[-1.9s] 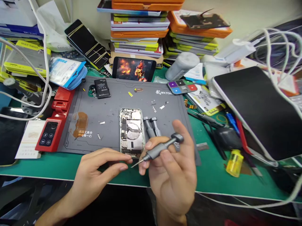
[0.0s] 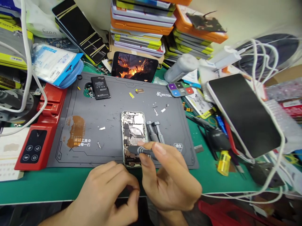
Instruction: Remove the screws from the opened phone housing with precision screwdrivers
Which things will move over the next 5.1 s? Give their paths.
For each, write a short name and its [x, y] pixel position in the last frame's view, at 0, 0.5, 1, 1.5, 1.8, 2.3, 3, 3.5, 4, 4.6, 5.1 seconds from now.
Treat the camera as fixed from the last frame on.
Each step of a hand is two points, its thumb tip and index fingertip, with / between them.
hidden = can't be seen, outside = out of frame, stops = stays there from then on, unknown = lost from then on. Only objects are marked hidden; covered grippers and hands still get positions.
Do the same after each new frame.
gray precision screwdriver: [143, 151] [142, 153] [143, 154] [143, 153] [144, 151] [168, 159] [199, 141] [200, 142] [201, 142] stops
small silver metal bracket: [102, 128] [102, 128] [102, 128] [102, 128] [102, 128] [102, 128] [102, 128] hidden hidden [107, 130] [131, 146]
left hand: [129, 186]/[135, 192] [130, 185]/[137, 192] [131, 185]/[137, 191] [131, 184]/[138, 191] [131, 184]/[137, 191] [132, 185]/[138, 190] [111, 157]/[114, 156] [104, 132]/[102, 127] [104, 134]/[104, 130] [104, 133]/[104, 127] [125, 148]/[126, 146]
right hand: [140, 152]/[161, 145] [147, 156]/[150, 153] [150, 156]/[151, 154] [151, 155]/[148, 155] [145, 153]/[154, 148] [158, 156]/[203, 154] [186, 143]/[226, 128] [181, 148]/[233, 135] [179, 149]/[228, 134] [178, 149]/[232, 134] [179, 149]/[232, 134]

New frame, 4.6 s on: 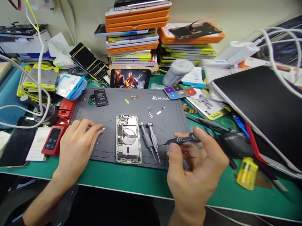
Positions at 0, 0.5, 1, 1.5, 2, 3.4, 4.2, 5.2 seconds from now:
gray precision screwdriver: [181, 140] [181, 140] [180, 139] [181, 142] [171, 148] [140, 145] stops
small silver metal bracket: [103, 129] [120, 141] [121, 143] [120, 143] hidden hidden hidden hidden
left hand: [101, 131]/[101, 126] [115, 143]/[116, 141] [117, 145]/[120, 144] [116, 147]/[119, 143] [115, 156]/[118, 154] [112, 160]/[118, 157] [112, 161]/[117, 159] [113, 161]/[118, 161]
right hand: [165, 147]/[198, 129] [165, 147]/[198, 129] [166, 147]/[199, 128] [167, 146]/[196, 133] [161, 150]/[181, 139] [139, 144]/[155, 124] [137, 144]/[153, 126] [138, 144]/[152, 125]

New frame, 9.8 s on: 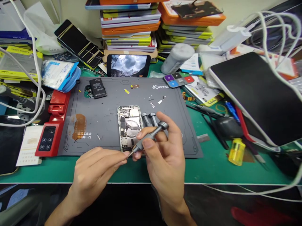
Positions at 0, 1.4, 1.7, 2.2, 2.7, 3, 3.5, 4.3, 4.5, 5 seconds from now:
gray precision screwdriver: [148, 138] [149, 138] [150, 139] [151, 139] [151, 138] [150, 139] [151, 139] [150, 133] [147, 134] [143, 134]
left hand: [119, 159]/[128, 156] [120, 160]/[129, 157] [120, 161]/[129, 157] [120, 161]/[130, 159] [120, 162]/[128, 160] [120, 162]/[129, 161] [119, 162]/[129, 161] [121, 149]/[124, 139] [119, 148]/[123, 139] [118, 147]/[123, 139]
right hand: [145, 137]/[158, 116] [145, 135]/[157, 117] [144, 137]/[159, 118] [145, 137]/[160, 118] [146, 137]/[159, 117] [146, 137]/[159, 117] [146, 137]/[159, 116] [139, 138]/[173, 119] [137, 139]/[162, 120] [136, 139]/[155, 121]

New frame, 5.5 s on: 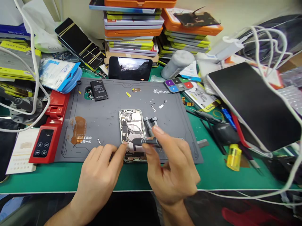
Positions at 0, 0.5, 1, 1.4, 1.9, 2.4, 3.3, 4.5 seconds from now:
gray precision screwdriver: [145, 141] [144, 140] [147, 141] [175, 152] [175, 154] [172, 154] [179, 155] [171, 155]
left hand: [119, 154]/[125, 144] [118, 154]/[125, 143] [118, 158]/[126, 151] [83, 144]/[86, 139] [96, 129]/[97, 126] [94, 126]/[91, 126] [134, 170]/[142, 173] [130, 171]/[141, 170]
right hand: [145, 143]/[160, 130] [148, 143]/[155, 127] [143, 146]/[163, 129] [161, 154]/[219, 140] [164, 158]/[218, 144] [161, 158]/[205, 143] [182, 151]/[203, 127] [165, 155]/[189, 129]

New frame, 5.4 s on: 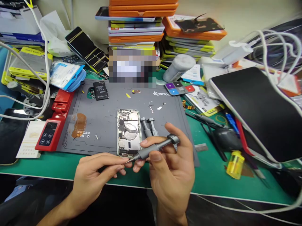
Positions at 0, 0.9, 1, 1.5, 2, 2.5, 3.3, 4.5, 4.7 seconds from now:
gray precision screwdriver: [153, 148] [137, 137] [133, 137] [129, 135] [137, 137] [135, 144] [132, 144] [139, 139] [135, 137]
left hand: [122, 164]/[131, 161] [95, 160]/[93, 179] [99, 161]/[95, 179] [104, 162]/[100, 176] [105, 162]/[107, 168] [113, 164]/[117, 163] [112, 166]/[115, 169] [115, 169]/[118, 172] [114, 169]/[117, 171]
right hand: [150, 149]/[166, 125] [131, 140]/[143, 122] [129, 140]/[137, 121] [127, 141]/[130, 122] [134, 143]/[148, 125] [142, 149]/[149, 121] [138, 150]/[143, 122] [135, 144]/[150, 128] [131, 142]/[139, 126]

